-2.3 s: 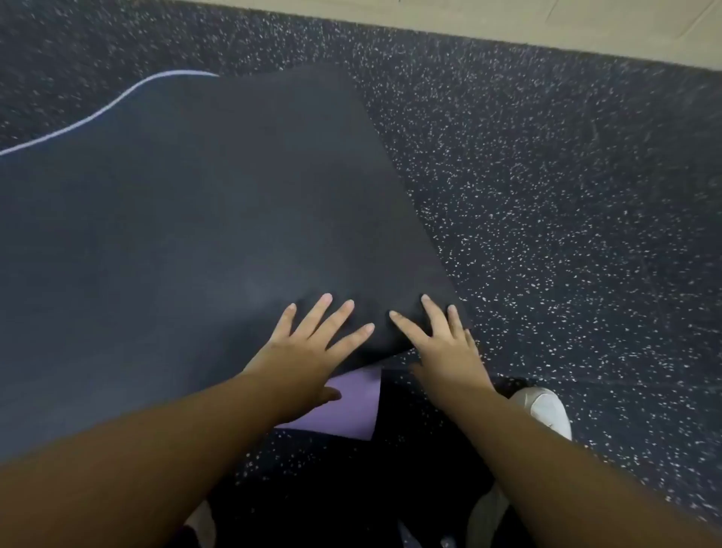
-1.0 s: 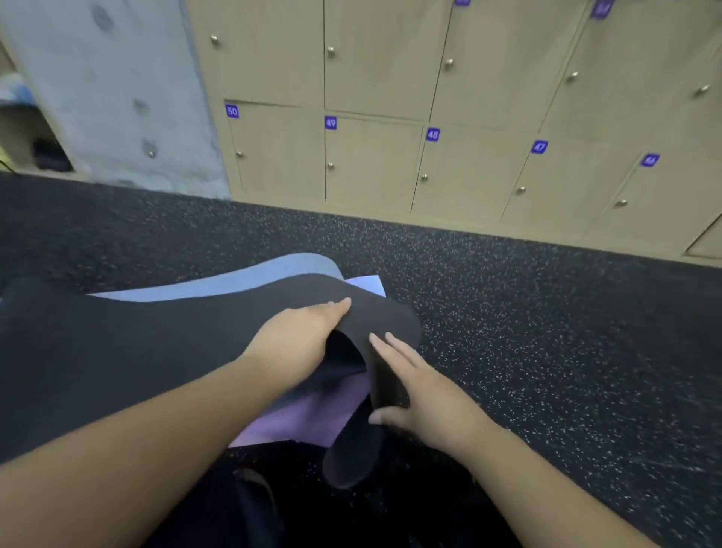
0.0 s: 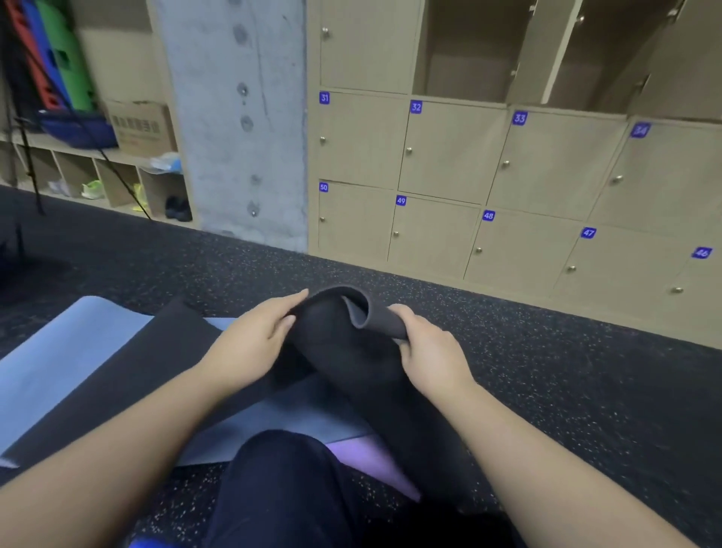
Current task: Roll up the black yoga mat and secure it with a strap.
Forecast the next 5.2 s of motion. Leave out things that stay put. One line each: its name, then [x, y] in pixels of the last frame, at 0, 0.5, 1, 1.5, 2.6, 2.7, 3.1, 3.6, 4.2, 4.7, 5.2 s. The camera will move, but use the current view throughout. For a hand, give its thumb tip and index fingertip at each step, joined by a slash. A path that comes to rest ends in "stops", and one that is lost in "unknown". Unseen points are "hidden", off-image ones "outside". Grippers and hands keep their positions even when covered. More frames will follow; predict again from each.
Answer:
black yoga mat: [322, 345] [303, 312] [289, 301] [324, 275] [398, 296] [388, 299] [377, 345] [354, 340] [337, 333] [359, 276] [382, 254]
left hand: [292, 316]/[307, 287] [230, 331]/[248, 312] [179, 366]/[188, 353] [215, 278]/[221, 276] [457, 295]/[466, 279] [444, 304]/[453, 285] [366, 357]/[374, 324] [348, 362]/[332, 332] [323, 397]/[314, 364] [284, 369]/[293, 340] [330, 201]/[340, 179]
right hand: [402, 334]/[384, 306] [403, 304]/[381, 270] [387, 286]/[370, 255] [397, 271]/[399, 222] [482, 373]/[478, 328] [480, 373]/[472, 327] [461, 384]/[446, 334] [420, 365]/[405, 318] [405, 355]/[394, 311] [402, 351]/[391, 302] [412, 344]/[414, 296]

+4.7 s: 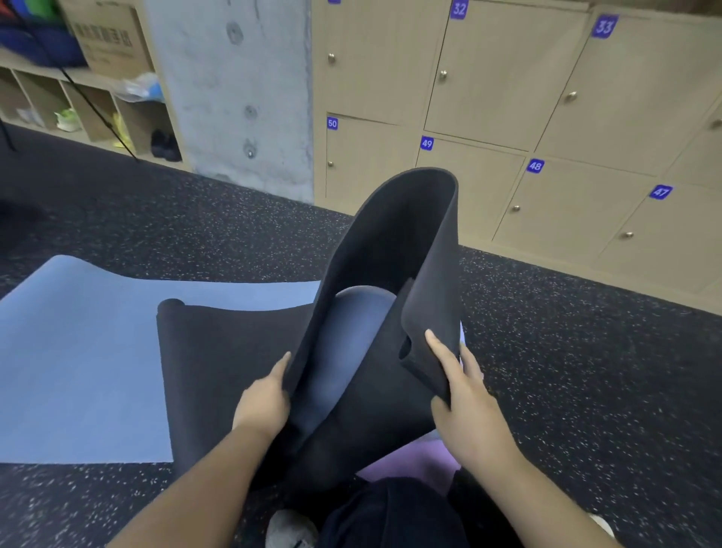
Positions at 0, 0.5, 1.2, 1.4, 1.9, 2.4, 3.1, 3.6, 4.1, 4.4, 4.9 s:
black yoga mat: [378, 271] [416, 246] [456, 310] [447, 329] [467, 328] [477, 329] [465, 328] [463, 307] [431, 337] [421, 349] [416, 365]
left hand: [274, 390]/[287, 348] [336, 160]/[353, 122] [469, 349]/[473, 320] [453, 391]/[447, 350] [457, 302]/[457, 289] [516, 288]/[515, 270] [454, 333]/[466, 317] [487, 317]/[496, 290] [457, 427]/[443, 377] [460, 440]/[446, 385] [430, 456]/[421, 398]
right hand: [439, 396]/[428, 327] [450, 375]/[459, 310] [515, 398]/[521, 352] [515, 400]/[521, 358] [517, 407]/[524, 364] [516, 403]/[523, 359] [513, 409]/[522, 365] [506, 396]/[509, 366] [494, 418]/[502, 407] [496, 430]/[545, 406] [477, 444]/[460, 401]

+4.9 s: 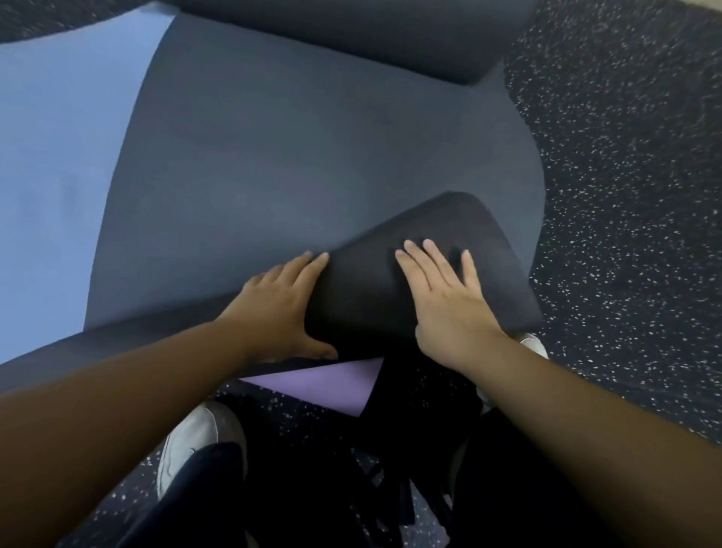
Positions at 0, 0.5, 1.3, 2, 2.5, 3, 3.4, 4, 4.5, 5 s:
black yoga mat: [310, 181] [323, 209] [331, 155] [323, 201] [331, 205] [333, 208] [339, 199] stops
left hand: [339, 351]/[327, 246] [307, 388]/[351, 335] [287, 274]/[316, 246] [290, 382]/[285, 342] [297, 360]/[294, 335] [298, 368]/[285, 344] [300, 350]/[293, 311] [292, 362]/[280, 317] [302, 351]/[289, 315] [297, 366]/[302, 311]
right hand: [428, 316]/[402, 244] [382, 382]/[377, 335] [434, 268]/[405, 226] [361, 379]/[365, 328] [366, 379]/[377, 358] [371, 373]/[369, 344] [359, 352]/[356, 320] [357, 382]/[356, 323] [347, 341]/[347, 308] [343, 328]/[349, 307]

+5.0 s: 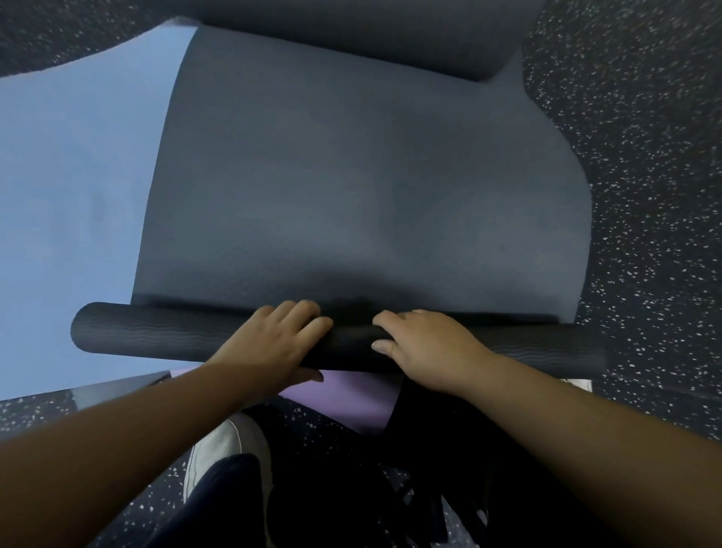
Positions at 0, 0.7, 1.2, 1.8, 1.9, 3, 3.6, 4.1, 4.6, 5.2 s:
black yoga mat: [361, 203] [352, 193] [352, 190] [351, 177] [353, 176] [359, 160] [354, 215] [360, 211] [357, 205] [353, 200]
left hand: [321, 376]/[325, 319] [329, 329]/[330, 302] [318, 346]/[339, 295] [331, 279]/[342, 239] [334, 285]/[345, 241] [304, 261]/[340, 212] [316, 374]/[337, 317] [340, 340]/[347, 295] [339, 347]/[347, 287] [353, 307]/[361, 272]
right hand: [368, 336]/[372, 314] [386, 360]/[389, 318] [379, 300]/[381, 272] [377, 342]/[385, 284] [380, 340]/[387, 277] [388, 294]/[382, 243] [376, 378]/[378, 317] [385, 346]/[393, 305] [401, 322]/[393, 298] [367, 308]/[371, 290]

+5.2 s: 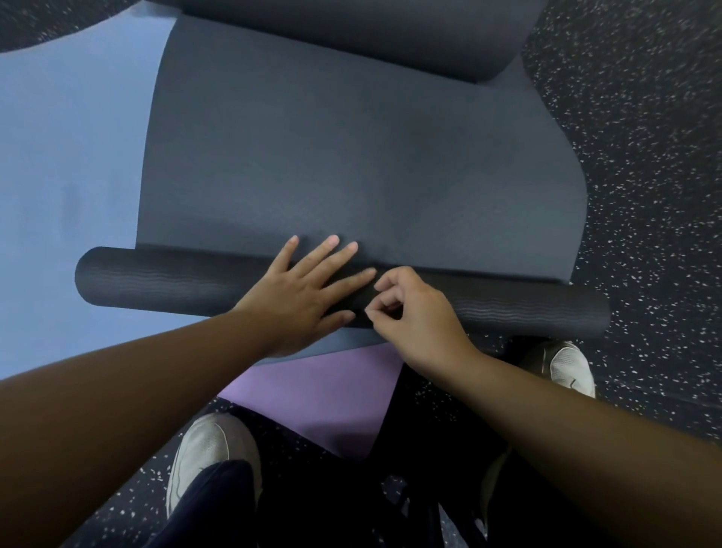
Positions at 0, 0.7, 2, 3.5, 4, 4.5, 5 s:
black yoga mat: [355, 192] [352, 191] [363, 161] [355, 216] [357, 214] [359, 199] [354, 185]
left hand: [352, 305]/[361, 269] [340, 338]/[353, 281] [337, 292]/[353, 235] [338, 363]/[370, 307] [340, 359]/[358, 313] [362, 316]/[367, 262] [358, 287]/[366, 253]
right hand: [367, 307]/[372, 289] [373, 305]/[376, 284] [420, 257]/[429, 251] [367, 367]/[376, 308] [362, 351]/[377, 305] [382, 304]/[389, 271] [392, 339]/[408, 266]

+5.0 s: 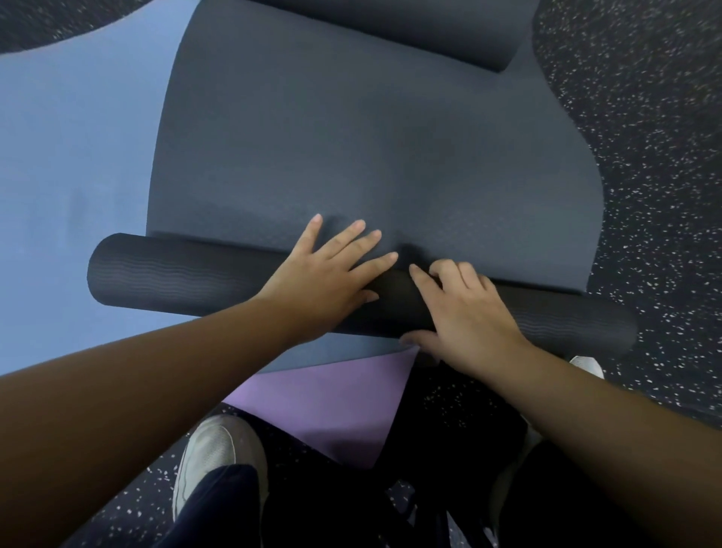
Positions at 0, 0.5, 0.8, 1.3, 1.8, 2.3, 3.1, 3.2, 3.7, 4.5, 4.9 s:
black yoga mat: [367, 186] [366, 179] [370, 179] [375, 167] [375, 170] [359, 203] [367, 210] [367, 210] [366, 197] [363, 186] [355, 181]
left hand: [369, 290]/[377, 256] [353, 320]/[384, 277] [350, 319]/[381, 262] [328, 305]/[387, 234] [323, 275]/[374, 217] [310, 331]/[359, 278] [354, 344]/[359, 281] [353, 336]/[363, 280] [341, 342]/[378, 293] [379, 305]/[400, 252] [372, 312]/[395, 264]
right hand: [403, 343]/[419, 270] [407, 290]/[433, 245] [406, 296]/[427, 235] [426, 292]/[434, 220] [420, 312]/[438, 226] [397, 351]/[406, 293] [397, 357]/[398, 278] [399, 343]/[402, 278] [411, 296]/[419, 252] [424, 356]/[429, 270] [420, 309]/[434, 248]

